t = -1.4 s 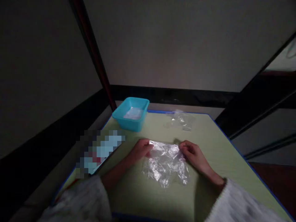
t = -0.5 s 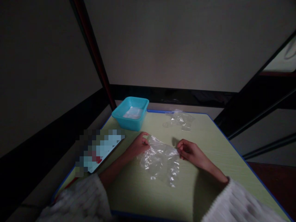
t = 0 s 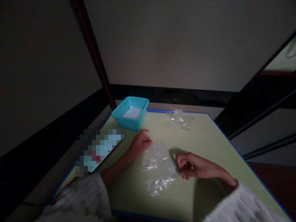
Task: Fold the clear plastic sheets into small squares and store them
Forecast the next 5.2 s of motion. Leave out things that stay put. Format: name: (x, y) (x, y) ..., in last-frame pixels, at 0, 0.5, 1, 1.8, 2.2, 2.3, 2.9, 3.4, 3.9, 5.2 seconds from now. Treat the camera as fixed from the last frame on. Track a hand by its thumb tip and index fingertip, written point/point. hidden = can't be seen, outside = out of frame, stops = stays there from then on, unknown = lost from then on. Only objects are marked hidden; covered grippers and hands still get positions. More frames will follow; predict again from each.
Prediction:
clear plastic sheet: (159, 166) (159, 166) (157, 153) (158, 152) (156, 150) (156, 150) (159, 150) (158, 149) (162, 149) (159, 148)
left hand: (151, 142)/(150, 133) (146, 136)/(147, 134) (146, 136)/(147, 134) (152, 143)/(156, 138) (168, 158)/(166, 144) (168, 158)/(166, 144) (156, 148)/(150, 134) (151, 141)/(149, 132) (162, 160)/(163, 144) (158, 151)/(164, 150)
right hand: (180, 176)/(183, 170) (174, 179)/(163, 150) (169, 168)/(167, 140) (166, 164)/(167, 135) (166, 163)/(169, 133) (166, 162)/(169, 133) unknown

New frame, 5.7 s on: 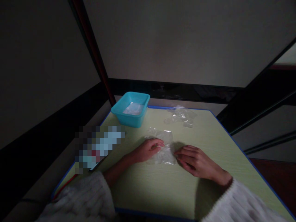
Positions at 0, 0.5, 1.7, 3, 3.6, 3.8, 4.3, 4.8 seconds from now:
clear plastic sheet: (161, 146) (161, 146) (159, 139) (161, 145) (162, 144) (162, 140) stops
left hand: (160, 148)/(165, 147) (160, 149)/(165, 147) (166, 162)/(168, 152) (157, 142)/(159, 138) (149, 140)/(152, 137) (147, 138)/(151, 136) (149, 137)/(148, 128) (148, 141)/(148, 126)
right hand: (180, 160)/(175, 162) (176, 164)/(173, 167) (179, 159)/(176, 161) (178, 154)/(172, 152) (177, 151)/(176, 154) (175, 142)/(180, 149) (175, 139)/(175, 135) (176, 139)/(177, 132)

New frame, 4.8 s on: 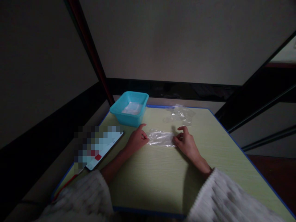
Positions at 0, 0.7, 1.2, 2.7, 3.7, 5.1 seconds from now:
right hand: (175, 138)/(176, 130) (174, 137)/(176, 129) (174, 135)/(178, 128) (173, 133)/(172, 134) (175, 132)/(173, 134) (167, 139)/(162, 132)

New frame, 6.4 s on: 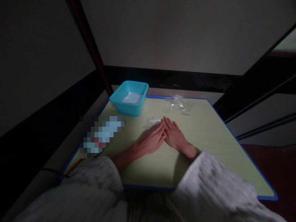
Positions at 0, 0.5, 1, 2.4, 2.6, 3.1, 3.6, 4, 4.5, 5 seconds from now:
clear plastic sheet: (154, 123) (153, 123) (158, 125) (162, 128) (161, 131) (158, 132) (156, 129) (157, 128) stops
left hand: (165, 135)/(166, 125) (167, 138)/(163, 125) (162, 135)/(157, 122) (155, 130)/(158, 121) (152, 129)/(156, 121) (153, 129)/(157, 123) (154, 135)/(152, 138) (157, 145)/(154, 139) (154, 137)/(154, 139) (153, 139)/(157, 137)

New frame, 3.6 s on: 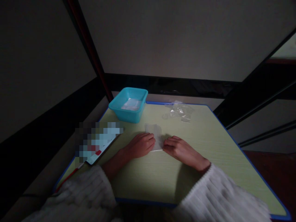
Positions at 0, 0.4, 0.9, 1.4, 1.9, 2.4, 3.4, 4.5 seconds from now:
clear plastic sheet: (155, 136) (156, 136) (156, 134) (156, 134) (158, 134) (158, 131) stops
left hand: (153, 143)/(151, 146) (156, 153)/(153, 147) (153, 145)/(153, 147) (152, 147)/(156, 145) (151, 144)/(155, 142) (151, 134)/(152, 137) (150, 133)/(149, 124) (155, 137)/(159, 127)
right hand: (163, 148)/(166, 151) (164, 148)/(165, 152) (162, 151)/(160, 145) (164, 146)/(158, 145) (164, 145)/(161, 144) (164, 130)/(166, 136) (154, 139)/(153, 127) (157, 139)/(156, 127)

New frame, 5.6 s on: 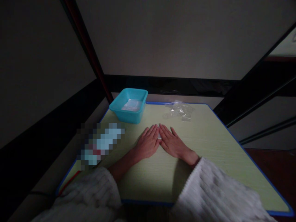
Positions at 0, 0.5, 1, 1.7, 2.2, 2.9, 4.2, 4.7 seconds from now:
left hand: (158, 140)/(159, 130) (159, 140)/(158, 130) (160, 141)/(158, 130) (156, 141)/(158, 130) (157, 141)/(158, 130) (156, 141)/(158, 129) (148, 138)/(157, 130) (154, 132)/(154, 134)
right hand: (159, 140)/(157, 129) (159, 140)/(158, 129) (160, 141)/(158, 129) (157, 143)/(157, 129) (157, 143)/(158, 129) (160, 142)/(158, 129) (164, 135)/(160, 136) (167, 130)/(167, 132)

